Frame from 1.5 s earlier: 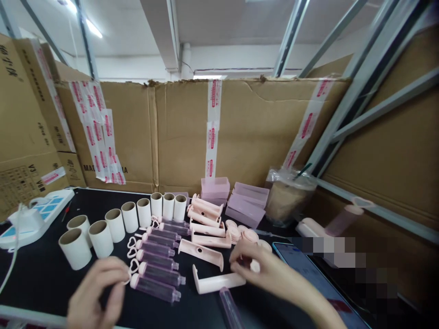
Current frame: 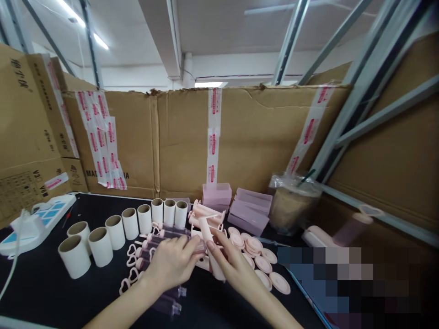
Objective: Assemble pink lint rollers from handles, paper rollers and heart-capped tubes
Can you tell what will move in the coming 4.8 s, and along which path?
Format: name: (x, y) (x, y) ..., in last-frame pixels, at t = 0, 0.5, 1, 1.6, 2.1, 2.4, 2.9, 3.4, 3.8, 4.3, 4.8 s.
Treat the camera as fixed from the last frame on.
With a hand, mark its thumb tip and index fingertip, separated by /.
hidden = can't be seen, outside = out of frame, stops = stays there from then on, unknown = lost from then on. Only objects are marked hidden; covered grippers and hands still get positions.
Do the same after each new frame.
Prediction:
pink roller frame: (211, 249) (199, 240) (195, 248) (198, 262) (206, 268) (204, 269) (205, 270) (205, 272) (204, 273) (204, 266) (206, 275)
purple tube with heart cap: (191, 247) (177, 242) (178, 246) (178, 252) (182, 260) (181, 262) (181, 263) (181, 265) (181, 265) (182, 264) hidden
clear-handled craft knife: (273, 243) (270, 238) (301, 233) (253, 259) (260, 257) (256, 258) (256, 259) (253, 261) (248, 255) (249, 253) (256, 268)
left hand: (197, 251)/(199, 238) (183, 241)/(182, 233) (192, 262)/(190, 248) (183, 256)/(185, 249) (200, 271)/(202, 243) (199, 272)/(202, 261) (201, 272)/(200, 267) (202, 277)/(201, 270) (204, 278)/(197, 272) (205, 276)/(201, 267) (200, 289)/(202, 265)
right hand: (212, 242)/(204, 232) (270, 240)/(264, 240) (290, 229)/(289, 227) (245, 259)/(240, 253) (255, 256)/(246, 254) (250, 258)/(242, 256) (251, 258)/(243, 255) (248, 258)/(240, 257) (244, 255)/(237, 257) (238, 252)/(238, 254) (231, 265)/(235, 272)

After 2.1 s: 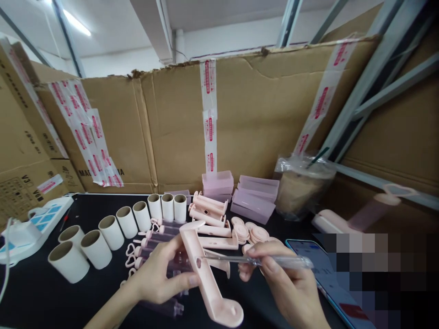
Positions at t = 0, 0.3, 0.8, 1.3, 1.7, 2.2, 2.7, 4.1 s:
pink roller frame: (204, 272) (201, 273) (203, 275) (203, 277) (202, 277) (203, 268) (206, 278) (201, 286)
purple tube with heart cap: (178, 262) (177, 265) (176, 266) (177, 269) (178, 267) (180, 265) hidden (179, 273)
clear-handled craft knife: (268, 261) (262, 263) (262, 263) (259, 265) (252, 258) (253, 254) (262, 275) (248, 275)
left hand: (198, 275)/(200, 241) (197, 276)/(201, 261) (198, 278)/(199, 269) (200, 282)/(200, 272) (202, 282)/(197, 273) (205, 279)/(200, 267) (200, 293)/(201, 265) (204, 298)/(202, 275)
right hand: (261, 256)/(250, 254) (255, 259)/(245, 256) (257, 258)/(246, 256) (253, 258)/(243, 257) (249, 254)/(240, 256) (241, 251)/(241, 253) (233, 267)/(239, 273) (218, 274)/(222, 281)

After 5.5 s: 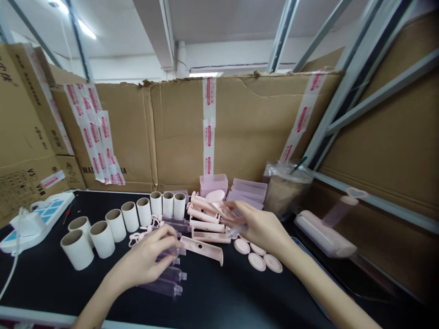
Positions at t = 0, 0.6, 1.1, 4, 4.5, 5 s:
pink roller frame: (218, 208) (204, 205) stops
clear-handled craft knife: (237, 229) hidden hidden (272, 227) stops
left hand: (171, 254)/(183, 250) (170, 250)/(183, 246) (170, 250)/(179, 235) (152, 236)/(159, 227) (169, 225)/(174, 216) (169, 253)/(175, 241)
right hand: (227, 219)/(224, 209) (212, 214)/(206, 209) (275, 220)/(271, 221) unknown

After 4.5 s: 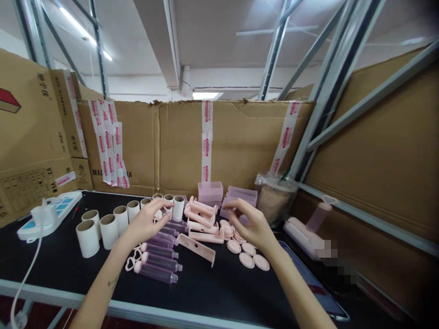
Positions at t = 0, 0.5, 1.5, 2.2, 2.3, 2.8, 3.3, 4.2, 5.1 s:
white paper roll: (146, 203) (146, 203) (146, 203) (146, 203) (146, 203) (146, 203) (146, 203) (149, 210) (192, 220)
pink roller frame: (197, 248) (196, 247) (197, 232) (195, 233) (195, 234) (225, 242) (213, 264) stops
purple tube with heart cap: (160, 243) (165, 239) (173, 235) (176, 237) (176, 237) (202, 247) (190, 268) stops
pink round end cap: hidden hidden hidden hidden hidden hidden hidden (237, 234) (212, 221)
left hand: (170, 215)/(175, 209) (168, 245)/(173, 236) (176, 242)/(177, 232) (181, 242)/(184, 234) (182, 242)/(185, 234) (168, 281)/(176, 253) (157, 272)/(175, 256) (150, 207)/(152, 202) (179, 221)/(181, 214)
right hand: (230, 213)/(223, 211) (203, 253)/(203, 248) (195, 237)/(196, 233) (189, 244)/(187, 239) (189, 243)/(187, 239) (220, 240)/(219, 238) (212, 260)/(218, 261) (233, 243)/(236, 242) (218, 221)/(218, 220)

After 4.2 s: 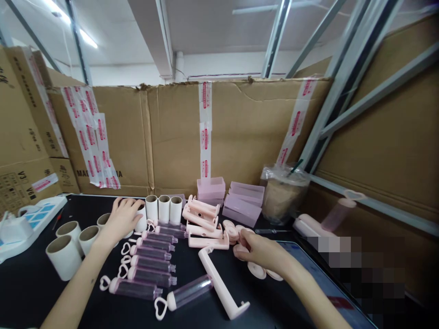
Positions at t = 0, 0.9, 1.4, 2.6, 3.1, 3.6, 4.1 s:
white paper roll: (140, 217) (191, 232) (192, 233) (180, 237) (181, 232) (187, 233) (189, 229)
pink round end cap: (244, 239) (215, 230) (216, 232) hidden hidden hidden hidden
pink round end cap: hidden hidden hidden (242, 230) (243, 228) (213, 233) (212, 228)
left hand: (141, 212)/(144, 206) (175, 232)/(178, 221) (177, 233)/(180, 224) (164, 218)/(173, 214) (167, 221)/(171, 215) (173, 229)/(173, 222) (175, 229)/(174, 219)
right hand: (240, 250)/(243, 248) (223, 230)/(223, 228) (217, 236)/(220, 236) (244, 228)/(244, 226) (243, 220)/(240, 219) (218, 228)/(219, 230) (216, 232)/(218, 233)

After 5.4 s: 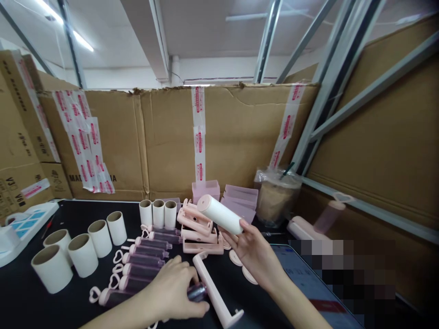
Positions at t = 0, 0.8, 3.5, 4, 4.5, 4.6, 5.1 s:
white paper roll: (222, 215) (211, 234) (191, 255) (191, 257) (191, 256) (190, 256) (187, 243)
pink roller frame: (213, 292) (205, 262) (192, 274) (192, 276) (192, 276) (191, 275) (188, 259)
purple tube with heart cap: (192, 294) (193, 298) (191, 305) (191, 307) (189, 307) (188, 306) (186, 295)
pink round end cap: (204, 202) (185, 233) hidden hidden hidden hidden hidden
left hand: (204, 309)/(196, 292) (212, 282)/(197, 245) (191, 253)/(190, 242) (190, 254)/(191, 244) (190, 255)/(190, 243) (189, 254)/(190, 242) (182, 239)/(179, 221)
right hand: (239, 219)/(235, 219) (232, 231)/(226, 219) unknown

